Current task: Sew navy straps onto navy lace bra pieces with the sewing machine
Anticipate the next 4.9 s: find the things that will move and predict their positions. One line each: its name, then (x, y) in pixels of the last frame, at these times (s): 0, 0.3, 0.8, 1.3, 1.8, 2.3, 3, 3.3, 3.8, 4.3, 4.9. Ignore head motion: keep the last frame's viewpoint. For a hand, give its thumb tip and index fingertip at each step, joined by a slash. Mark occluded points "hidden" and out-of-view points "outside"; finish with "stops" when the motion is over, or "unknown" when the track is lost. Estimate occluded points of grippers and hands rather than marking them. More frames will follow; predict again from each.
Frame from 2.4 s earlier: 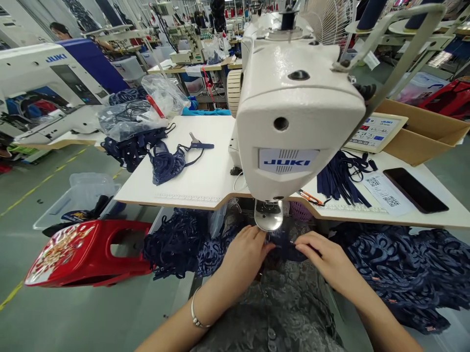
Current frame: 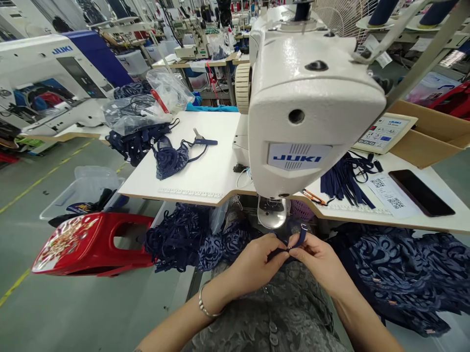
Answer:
navy lace bra: (283, 249) (281, 251) (282, 250) (272, 243) (277, 232) (280, 226) (276, 212) (276, 211) (274, 209) (266, 211) (261, 227)
left hand: (285, 253)/(287, 258) (282, 251)/(284, 256) (284, 254)/(288, 248) (270, 227)/(271, 223) (266, 237)/(281, 225) (269, 235)/(280, 225) (278, 225)/(278, 210) (278, 226)/(278, 208) (278, 225)/(275, 209) (280, 229)/(276, 211) (267, 235)/(250, 213)
right hand: (288, 248)/(288, 248) (292, 248)/(291, 254) (294, 253)/(292, 258) (281, 220)/(280, 221) (278, 207)/(280, 203) (284, 195)/(284, 199) (280, 189)/(274, 183) (280, 189)/(273, 184) (275, 188)/(271, 186) (280, 191)/(274, 188) (290, 205)/(295, 210)

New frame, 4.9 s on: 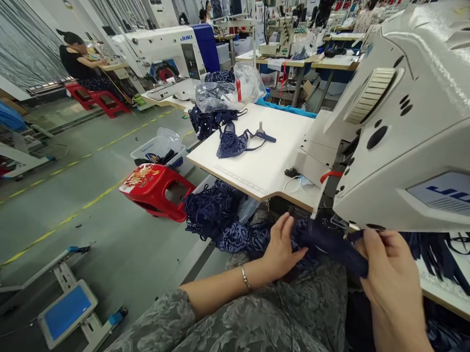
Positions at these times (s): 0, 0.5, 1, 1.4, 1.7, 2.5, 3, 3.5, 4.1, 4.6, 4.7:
navy lace bra: (323, 242) (300, 243) (284, 243) (274, 243) (244, 235) stops
navy lace bra: hidden hidden outside outside (369, 321) (322, 286) (310, 264) (335, 272) (337, 253) (338, 246) (337, 245)

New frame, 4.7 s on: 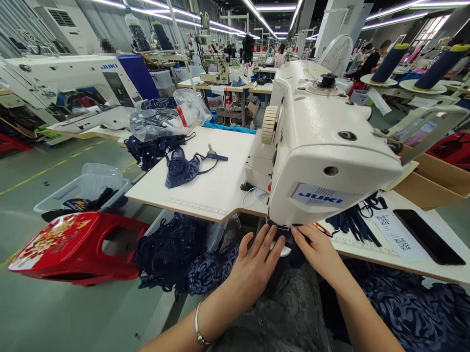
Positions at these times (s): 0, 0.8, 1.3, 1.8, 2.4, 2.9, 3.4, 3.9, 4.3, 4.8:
navy lace bra: (288, 249) (285, 247) (287, 251) (291, 261) (291, 277) (288, 271) (288, 270) (288, 260) (287, 261) (279, 267)
navy strap: hidden hidden hidden hidden hidden hidden hidden (345, 202) (338, 199) (318, 235)
left hand: (274, 257)/(282, 239) (274, 256)/(280, 238) (276, 254)/(280, 239) (271, 254)/(274, 249) (268, 262)/(286, 249) (265, 255)/(281, 239) (262, 254)/(281, 239) (253, 251)/(283, 234) (257, 250)/(282, 237) (274, 303)/(280, 256)
right hand: (293, 230)/(292, 239) (292, 230)/(289, 238) (297, 242)/(296, 246) (319, 258)/(317, 261) (289, 233)/(291, 234) (292, 225)/(294, 226) (292, 225)/(295, 228) (326, 206)/(324, 210) (328, 204)/(332, 208) (317, 226)/(314, 230)

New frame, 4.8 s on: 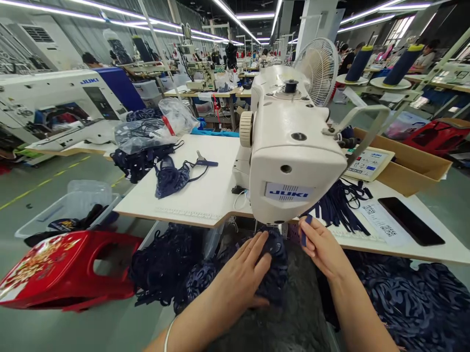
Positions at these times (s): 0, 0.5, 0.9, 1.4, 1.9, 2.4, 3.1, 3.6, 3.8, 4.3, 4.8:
navy lace bra: (270, 266) (271, 255) (276, 255) (272, 246) (271, 241) (275, 238) (274, 236) (274, 235) (275, 234) (276, 236) (278, 236)
navy strap: (304, 231) (289, 227) (287, 227) (284, 227) (283, 228) (280, 231) hidden hidden hidden hidden hidden
left hand: (267, 302)/(270, 255) (271, 261)/(282, 252) (271, 259)/(281, 246) (267, 262)/(280, 249) (268, 262)/(281, 247) (276, 257)/(281, 239) (280, 254)/(280, 236) (280, 252)/(278, 235) (280, 251)/(275, 234) (279, 256)/(278, 239) (283, 252)/(279, 236)
right hand: (302, 222)/(301, 226) (288, 223)/(291, 225) (282, 226)/(284, 226) (281, 224)/(281, 223) (280, 225)/(280, 222) (277, 217)/(273, 212) (278, 207)/(276, 201) unknown

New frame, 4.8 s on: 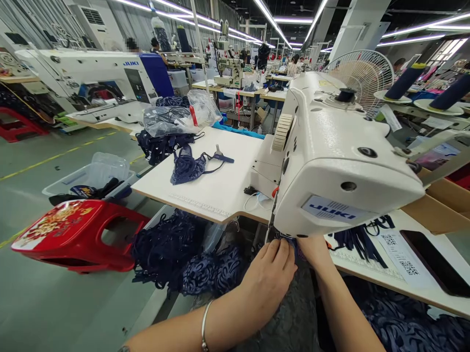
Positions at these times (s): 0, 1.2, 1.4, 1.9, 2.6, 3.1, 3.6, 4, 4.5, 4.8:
navy lace bra: (290, 247) (274, 267) (267, 271) (246, 266) (282, 288) (281, 301) (280, 309) (282, 313) (285, 306) (291, 303)
navy strap: hidden hidden hidden (328, 247) (303, 277) (310, 280) (290, 282) (294, 287) (306, 304) (316, 294)
left hand: (295, 266)/(292, 247) (264, 256)/(261, 253) (249, 260)/(233, 276) (198, 232)/(189, 234) (281, 270)/(286, 270) (284, 271)/(286, 272) (281, 276)/(286, 281) (287, 285)/(289, 295) (283, 286)/(292, 292) (292, 286)/(277, 280)
right hand: (290, 223)/(282, 218) (287, 221)/(281, 209) (289, 220)/(283, 209) (357, 235)/(361, 240) (314, 275)/(308, 263) (299, 274)/(297, 269) (298, 289)/(289, 285) (295, 279)/(291, 283) (305, 268)/(294, 267) (314, 255)/(311, 249)

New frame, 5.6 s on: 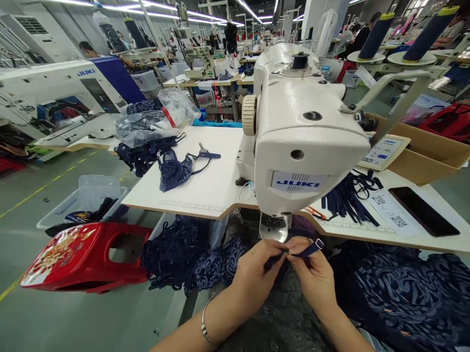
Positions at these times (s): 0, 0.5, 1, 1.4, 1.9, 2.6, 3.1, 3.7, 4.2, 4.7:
navy lace bra: (281, 266) (282, 268) (284, 269) (287, 268) (284, 266) (279, 258) (282, 247) (285, 237) (283, 229) (283, 228)
navy strap: (308, 249) (304, 243) (293, 235) (304, 242) (311, 256) (284, 227) (281, 224) hidden hidden hidden
left hand: (282, 256)/(286, 259) (283, 261)/(287, 257) (285, 255)/(287, 252) (279, 252)/(284, 251) (282, 258)/(286, 250) (274, 244)/(272, 260) (270, 255)/(283, 244) (278, 243)/(281, 229) (279, 243)/(280, 226) (278, 242)/(280, 226)
right hand: (291, 254)/(290, 256) (292, 252)/(289, 254) (291, 242)/(289, 252) (289, 252)/(289, 254) (293, 257)/(292, 265) (281, 235)/(279, 236) (279, 228)/(284, 223) (284, 209)/(279, 210) (283, 206)/(277, 202) (283, 207)/(276, 204)

